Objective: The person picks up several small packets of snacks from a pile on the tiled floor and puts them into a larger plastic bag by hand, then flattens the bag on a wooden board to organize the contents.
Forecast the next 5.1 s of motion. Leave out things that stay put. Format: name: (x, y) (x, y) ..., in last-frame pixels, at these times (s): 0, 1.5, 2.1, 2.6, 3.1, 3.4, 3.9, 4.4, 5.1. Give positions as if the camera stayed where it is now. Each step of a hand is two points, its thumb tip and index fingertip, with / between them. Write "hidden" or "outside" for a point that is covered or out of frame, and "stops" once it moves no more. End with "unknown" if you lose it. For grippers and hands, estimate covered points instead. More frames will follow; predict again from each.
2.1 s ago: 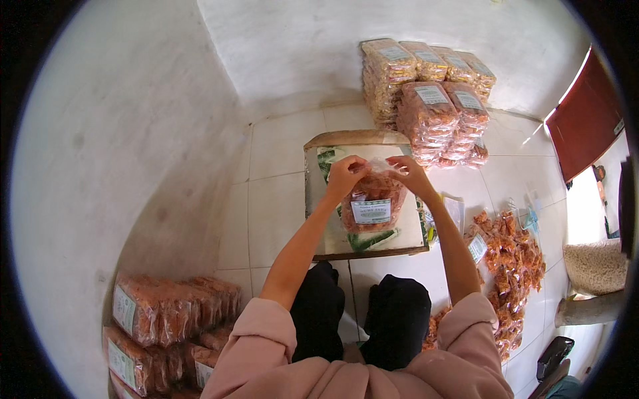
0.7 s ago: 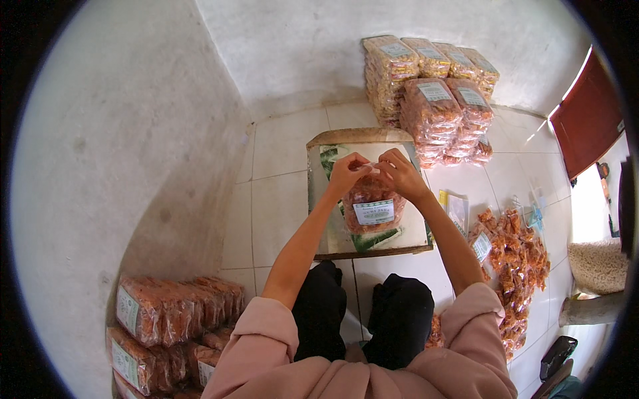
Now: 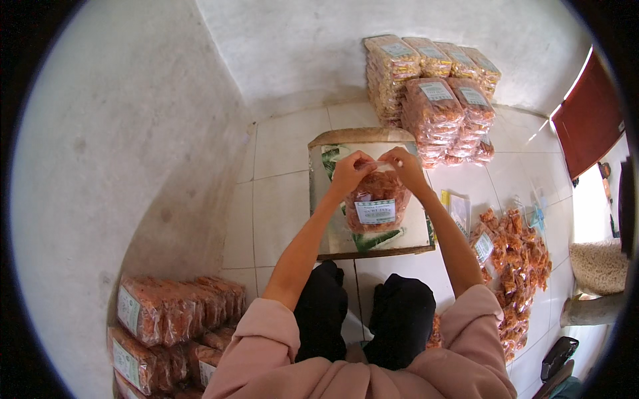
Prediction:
large labeled bag of orange snacks: (376, 202) (378, 204) (383, 209) (384, 211) (382, 210) (383, 209) (391, 196) (397, 195) (383, 202)
left hand: (376, 166)/(371, 162) (371, 171)/(370, 164) (379, 173)/(378, 169) (380, 176)/(375, 171) (382, 177)/(377, 173) (381, 173)/(378, 169) (366, 156)/(352, 145) (402, 244)/(394, 250) (388, 238)/(387, 245)
right hand: (387, 160)/(387, 157) (388, 180)/(385, 172) (391, 184)/(391, 179) (389, 176)/(390, 168) (392, 176)/(393, 173) (388, 173)/(389, 168) (408, 163)/(412, 161) (405, 224)/(406, 225) (400, 238)/(398, 240)

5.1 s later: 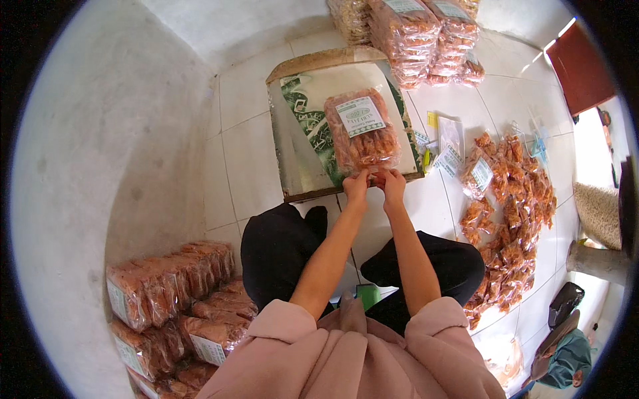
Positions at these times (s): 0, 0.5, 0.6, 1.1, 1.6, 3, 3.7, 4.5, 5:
large labeled bag of orange snacks: (362, 131) (366, 130) (355, 133) (360, 133) (375, 132) (372, 133) (345, 138) (362, 133) (394, 143)
yellow-green stapler: (426, 160) (426, 160) (425, 161) (451, 164) (381, 194) (377, 191) (437, 180) (436, 170) (436, 170)
left hand: (369, 168)/(369, 176) (376, 163)/(375, 169) (371, 166)/(370, 173) (378, 167)/(378, 173) (375, 168)/(375, 177) (380, 166)/(379, 175) (432, 189)/(428, 175) (358, 122)/(342, 112) (384, 135)/(365, 138)
right hand: (383, 168)/(382, 170) (434, 160)/(436, 166) (425, 163)/(436, 170) (445, 163)/(453, 166) (390, 177)/(379, 181) (383, 170)/(379, 174) (437, 183)/(436, 180) (402, 130)/(403, 128) (411, 143)/(413, 149)

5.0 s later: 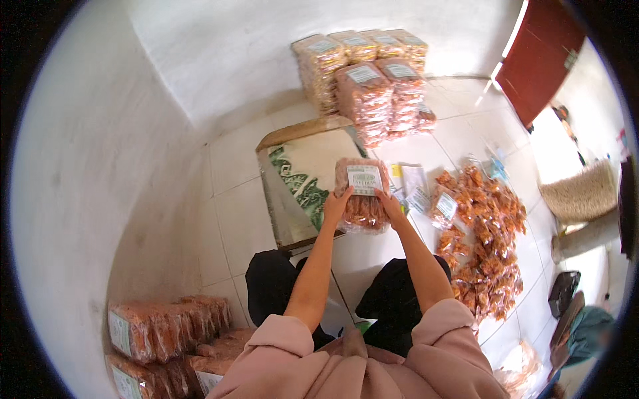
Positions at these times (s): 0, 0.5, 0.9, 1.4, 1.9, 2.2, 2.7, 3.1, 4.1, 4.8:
large labeled bag of orange snacks: (362, 194) (435, 158) (438, 146) (466, 120) (453, 106) (429, 109) (417, 105) (424, 111) stops
left hand: (352, 186)/(337, 193) (431, 148)/(412, 143) (435, 135)/(420, 131) (457, 107)/(436, 110) (459, 123)/(436, 100) (433, 125)/(416, 104) (424, 121)/(411, 106) (429, 125)/(420, 108) (329, 193)/(328, 192) (381, 190)/(381, 190)
right hand: (376, 190)/(378, 195) (449, 158)/(450, 169) (456, 146)/(458, 153) (479, 132)/(492, 121) (464, 117)/(469, 114) (438, 118)/(444, 115) (424, 118)/(431, 109) (431, 122)/(437, 114) (467, 233)/(464, 231) (431, 232)/(427, 233)

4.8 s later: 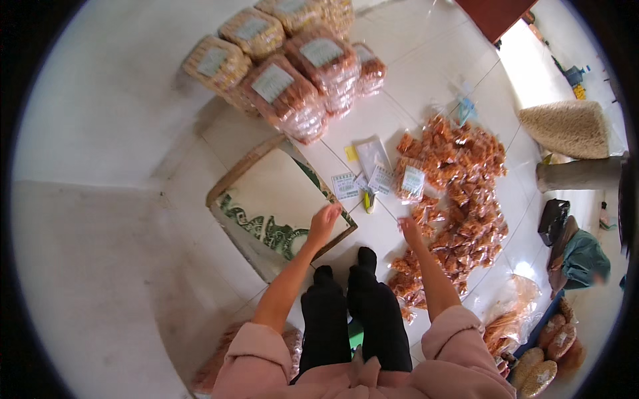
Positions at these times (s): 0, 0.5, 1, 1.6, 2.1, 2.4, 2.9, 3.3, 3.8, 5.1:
clear plastic bag: (372, 160) (372, 160) (367, 160) (361, 184) (307, 199) (310, 209) (288, 247) (280, 258) (293, 262) (297, 231)
left hand: (337, 211)/(338, 207) (359, 168)/(355, 160) (356, 164)/(353, 165) (347, 161)/(344, 160) (277, 212)/(296, 192) (259, 263)/(255, 228) (254, 242)/(266, 214) (269, 237)/(271, 231) (283, 241)/(278, 239) (253, 231)/(252, 227)
right hand: (400, 221)/(396, 221) (364, 172)/(369, 161) (363, 174)/(364, 170) (361, 163)/(365, 158) (344, 189)/(343, 172) (331, 197)/(328, 181) (313, 224)/(303, 226) (299, 237)/(293, 229) (297, 238)/(294, 234) (315, 207)/(309, 204)

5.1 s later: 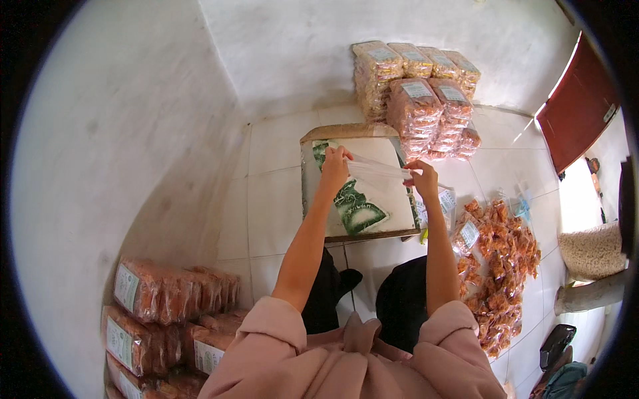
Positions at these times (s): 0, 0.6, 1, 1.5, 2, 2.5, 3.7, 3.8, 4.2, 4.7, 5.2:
clear plastic bag: (377, 190) (369, 103) (358, 168) stops
bunch of small orange snack packets: hidden hidden hidden hidden (461, 264) (461, 264) (445, 255) (446, 257) (447, 260) (454, 257) (482, 240)
left hand: (345, 161)/(348, 155) (335, 164)/(351, 146) (334, 197)/(340, 179) (363, 211)/(352, 181) (461, 259)/(479, 235) (442, 264)/(437, 256) (448, 255)/(443, 254) (450, 256)/(445, 257) (451, 263)/(444, 258) (456, 254)/(451, 250) (483, 239)/(482, 223)
right hand: (409, 173)/(405, 168) (412, 164)/(402, 156) (386, 197)/(380, 191) (434, 244)/(439, 234) (482, 309)/(485, 306) (445, 272)/(457, 265) (451, 273)/(458, 269) (449, 277)/(458, 273) (455, 277)/(462, 273) (462, 265)/(467, 262) (484, 242)/(505, 221)

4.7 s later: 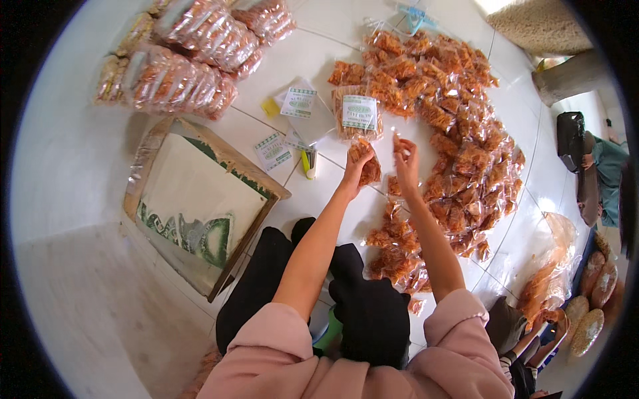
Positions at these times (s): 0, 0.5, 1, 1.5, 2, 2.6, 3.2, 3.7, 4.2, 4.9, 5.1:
bunch of small orange snack packets: (365, 163) (314, 219) (166, 286) (129, 292) (142, 264) (220, 234) (205, 233) (198, 237) (205, 231) (188, 219) (193, 219)
left hand: (368, 152)/(362, 147) (332, 189)/(329, 132) (150, 237)/(175, 186) (112, 270)/(117, 242) (130, 235)/(142, 218) (211, 224)/(202, 223) (194, 227)/(193, 227) (206, 227)/(201, 219) (205, 232)/(196, 218) (204, 233)/(184, 222) (202, 231)/(186, 219)
right hand: (392, 152)/(397, 141) (344, 187)/(346, 118) (191, 285)/(141, 237) (153, 276)/(125, 249) (167, 248)/(147, 227) (234, 233)/(245, 211) (221, 233)/(223, 207) (214, 237)/(223, 209) (218, 227)/(217, 207) (211, 224)/(201, 200) (217, 225)/(209, 200)

